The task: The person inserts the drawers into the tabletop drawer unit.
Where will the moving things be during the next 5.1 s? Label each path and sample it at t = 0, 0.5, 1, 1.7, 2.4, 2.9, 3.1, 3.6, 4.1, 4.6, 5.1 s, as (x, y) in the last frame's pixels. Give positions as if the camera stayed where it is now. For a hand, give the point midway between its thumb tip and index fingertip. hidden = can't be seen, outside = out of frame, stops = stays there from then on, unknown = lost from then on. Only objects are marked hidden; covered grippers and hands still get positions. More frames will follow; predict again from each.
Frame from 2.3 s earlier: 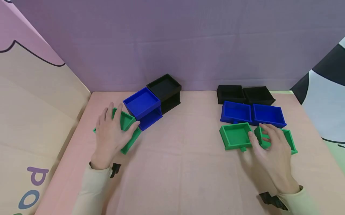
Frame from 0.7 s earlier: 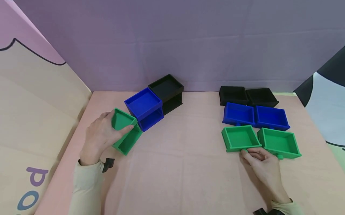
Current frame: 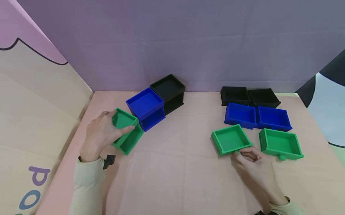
green drawer: (231, 140) (213, 142) (195, 147) (174, 151) (160, 151) (150, 152) (148, 150) (143, 146) (139, 148) (139, 145) (137, 144)
right hand: (240, 151) (223, 153) (207, 156) (189, 160) (177, 160) (168, 159) (166, 157) (160, 154) (157, 153) (158, 148) (155, 148)

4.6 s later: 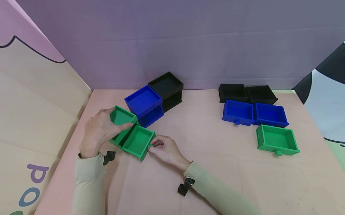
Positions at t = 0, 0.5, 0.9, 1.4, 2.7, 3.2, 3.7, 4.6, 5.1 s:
green drawer: (138, 142) (136, 141) (136, 141) (135, 140) (130, 138) (128, 136) stops
right hand: (157, 145) (154, 145) (155, 147) (154, 145) (148, 142) (145, 140) (143, 139) (151, 139) (178, 138)

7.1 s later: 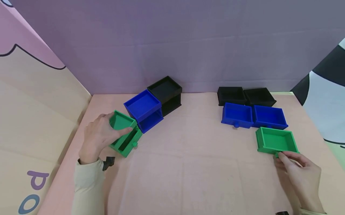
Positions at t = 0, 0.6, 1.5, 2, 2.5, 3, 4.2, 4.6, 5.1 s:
green drawer: (277, 142) (277, 142) (277, 141) (276, 141) (270, 139) (260, 137) (230, 135) (220, 136) (207, 137)
right hand: (281, 151) (279, 153) (279, 151) (278, 152) (274, 151) (266, 148) (240, 146) (231, 146) (220, 148)

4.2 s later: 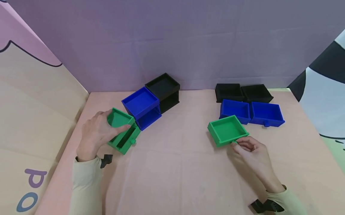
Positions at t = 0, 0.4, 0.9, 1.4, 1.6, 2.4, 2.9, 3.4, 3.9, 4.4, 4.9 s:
green drawer: (227, 131) (218, 132) (204, 133) (190, 136) (186, 134) (158, 138) (144, 139) (137, 140) (134, 141) stops
right hand: (238, 142) (229, 142) (218, 144) (204, 146) (201, 144) (175, 146) (162, 146) (156, 146) (152, 147) stops

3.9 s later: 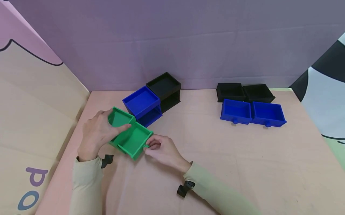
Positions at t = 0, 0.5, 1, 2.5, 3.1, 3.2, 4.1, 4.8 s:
green drawer: (134, 140) (133, 139) (133, 139) (132, 138) (130, 137) (129, 136) (127, 135) (126, 134)
right hand: (153, 147) (153, 146) (152, 145) (150, 144) (148, 142) (148, 142) (144, 139) (142, 137)

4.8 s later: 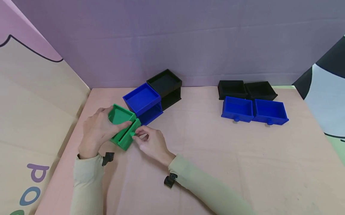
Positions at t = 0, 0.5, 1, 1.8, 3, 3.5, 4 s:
left hand: (130, 114) (130, 114) (130, 113) (143, 101) (151, 97) stops
right hand: (142, 135) (141, 133) (151, 135) (201, 126) (241, 118) stops

